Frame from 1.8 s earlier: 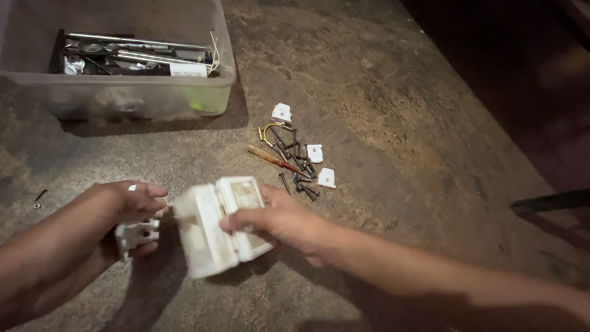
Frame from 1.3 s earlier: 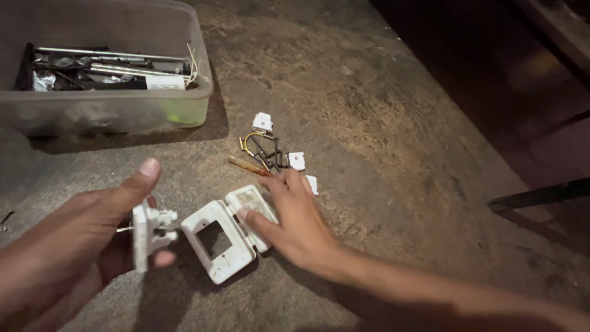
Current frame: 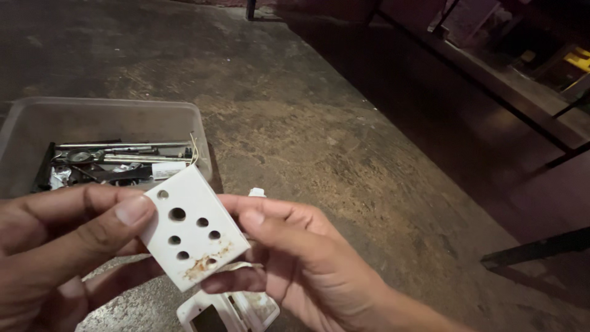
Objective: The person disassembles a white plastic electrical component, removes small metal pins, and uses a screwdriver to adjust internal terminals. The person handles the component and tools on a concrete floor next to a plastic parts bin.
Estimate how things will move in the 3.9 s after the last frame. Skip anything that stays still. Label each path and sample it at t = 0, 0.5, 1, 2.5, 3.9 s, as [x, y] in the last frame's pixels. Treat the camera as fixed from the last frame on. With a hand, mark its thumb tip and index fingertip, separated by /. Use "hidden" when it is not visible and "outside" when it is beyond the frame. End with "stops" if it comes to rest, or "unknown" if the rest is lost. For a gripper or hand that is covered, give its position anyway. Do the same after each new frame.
white five-hole socket plate: [192, 228] [141, 210] [179, 213] [104, 257] [111, 185]
red and amber tester screwdriver: [250, 249] [250, 249] [232, 251] hidden [164, 209]
left hand: [130, 207]/[141, 215] [139, 202]/[124, 189] [174, 200]/[168, 205] [72, 200]/[121, 214] [107, 225]/[112, 167]
right hand: [240, 216]/[202, 208] [266, 211]/[262, 205] [247, 260]/[244, 253] [178, 235]/[195, 196] [197, 197]/[204, 228]

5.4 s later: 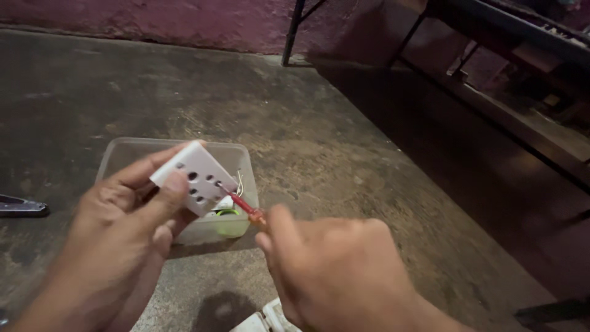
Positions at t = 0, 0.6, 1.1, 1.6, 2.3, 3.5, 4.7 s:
white five-hole socket plate: [195, 178] [153, 224] [158, 223] [159, 218] [136, 203] [139, 237] [122, 206]
red and amber tester screwdriver: [255, 215] [247, 235] [215, 260] [194, 239] [196, 243] [162, 259] [149, 218]
left hand: [181, 182]/[190, 161] [145, 153]/[192, 158] [138, 140]/[188, 163] [145, 138]/[178, 160] [123, 135]/[154, 174] [128, 182]/[161, 211] [95, 143]/[130, 176]
right hand: [264, 243]/[284, 242] [267, 251]/[245, 226] [233, 285]/[223, 248] [222, 264]/[217, 235] [208, 239]/[184, 246] [215, 265]/[188, 252] [190, 219]/[167, 197]

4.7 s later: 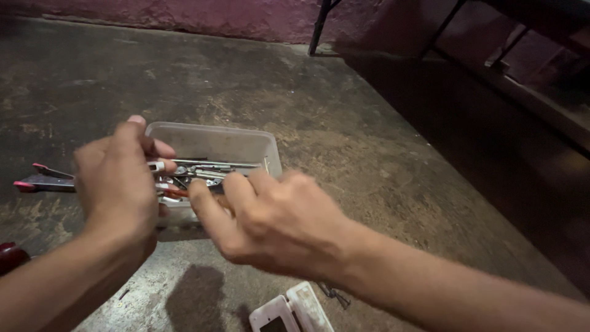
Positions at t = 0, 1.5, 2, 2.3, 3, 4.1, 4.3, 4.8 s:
white five-hole socket plate: [159, 182] [169, 208] [162, 210] [173, 238] [182, 251] [194, 220] [186, 212] [173, 221]
red and amber tester screwdriver: [184, 194] [193, 229] [184, 224] [195, 233] [219, 253] [236, 192] [242, 195] [243, 213]
left hand: [135, 121]/[166, 155] [165, 151]/[181, 197] [142, 146]/[174, 197] [173, 169]/[184, 235] [187, 210]/[194, 237] [197, 161]/[226, 220] [185, 164]/[225, 180] [160, 159]/[203, 216]
right hand: [221, 197]/[201, 175] [203, 231]/[195, 242] [208, 240]/[210, 226] [211, 237]/[192, 216] [232, 245]/[221, 274] [259, 199]/[244, 182] [256, 200]/[246, 210] [251, 227]/[240, 224]

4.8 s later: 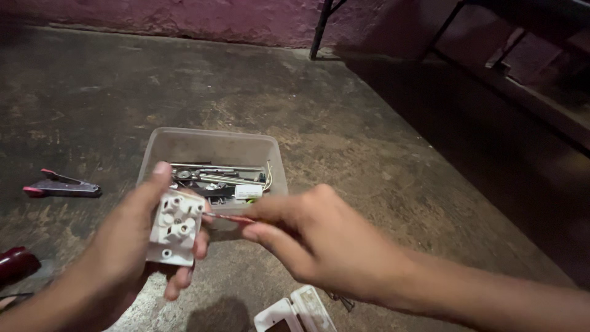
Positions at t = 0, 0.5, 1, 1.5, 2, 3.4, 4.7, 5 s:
white five-hole socket plate: [175, 228] [174, 284] [156, 249] [155, 245] [157, 226] [171, 212] [187, 218] [196, 214]
red and amber tester screwdriver: [245, 219] [219, 274] [265, 218] [230, 235] [255, 207] [239, 227] [225, 207] [227, 208]
left hand: [162, 166]/[205, 223] [202, 236]/[207, 304] [163, 178]/[221, 235] [159, 170]/[214, 229] [154, 156]/[214, 208] [142, 150]/[213, 182] [168, 169]/[208, 195] [184, 179]/[215, 196]
right hand: [254, 233]/[243, 230] [256, 252]/[242, 240] [282, 216]/[257, 228] [244, 260]/[219, 227] [271, 213]/[262, 218] [245, 246]/[224, 215] [243, 241]/[245, 228] [247, 234]/[252, 219]

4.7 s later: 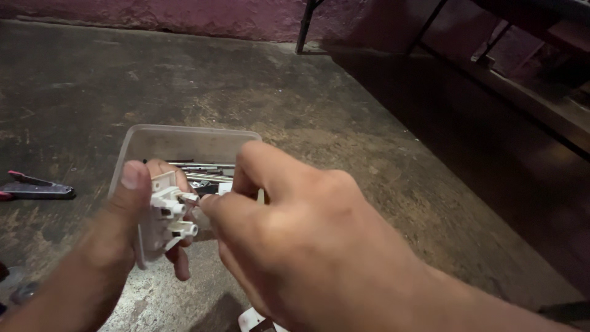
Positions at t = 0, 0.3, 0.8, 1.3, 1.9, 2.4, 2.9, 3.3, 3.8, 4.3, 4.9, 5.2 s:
white five-hole socket plate: [164, 217] [173, 212] [152, 194] [156, 225] [162, 224] [173, 227] [163, 226] [164, 244] [141, 226] [159, 236] [172, 234] [189, 243]
red and amber tester screwdriver: [195, 204] [199, 205] [204, 206] [192, 216] [208, 219] [209, 229] [203, 222] [198, 238] [229, 255] [232, 202] [240, 209] [238, 210]
left hand: [141, 166]/[188, 192] [158, 176]/[194, 193] [147, 174]/[161, 175] [156, 179]/[170, 203] [177, 178]/[186, 221] [160, 164]/[170, 199] [156, 164]/[172, 203] [178, 185]/[187, 231] [129, 167]/[175, 204] [147, 179]/[208, 192] [160, 172]/[211, 173] [167, 168]/[207, 202]
right hand: [215, 238]/[217, 225] [222, 232]/[227, 216] [216, 208]/[191, 225] [242, 247]/[210, 214] [221, 233]/[227, 219] [214, 215]/[216, 253] [208, 240]/[232, 246] [229, 230]/[241, 224] [230, 248]/[230, 288] [203, 249]/[217, 253] [201, 257]/[215, 255] [219, 257]/[230, 274]

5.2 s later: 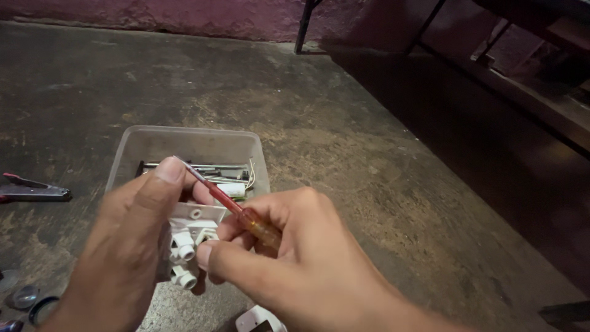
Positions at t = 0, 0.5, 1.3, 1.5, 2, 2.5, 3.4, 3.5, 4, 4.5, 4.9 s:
white five-hole socket plate: [189, 244] [219, 222] [182, 257] [182, 253] [186, 266] [182, 255] [170, 227] [169, 226] [168, 224] [171, 226] [167, 231]
red and amber tester screwdriver: [238, 211] [260, 205] [240, 247] [231, 250] [216, 254] [215, 242] [264, 208] [250, 215] [229, 236] stops
left hand: [165, 169]/[207, 203] [211, 243]/[220, 201] [196, 286]/[193, 237] [195, 285]/[194, 234] [203, 299]/[204, 244] [192, 288]/[198, 230] [131, 201]/[183, 208] [131, 199]/[181, 207] [129, 197]/[183, 205] [131, 198]/[189, 209] [139, 205]/[192, 202]
right hand: [218, 259]/[230, 275] [239, 231]/[230, 228] [255, 256]/[237, 243] [244, 270]/[227, 250] [243, 276]/[228, 258] [222, 244]/[223, 255] [276, 220]/[262, 212] [259, 227]/[245, 213] [246, 260]/[234, 237] [250, 259]/[243, 237] [259, 255]/[250, 239]

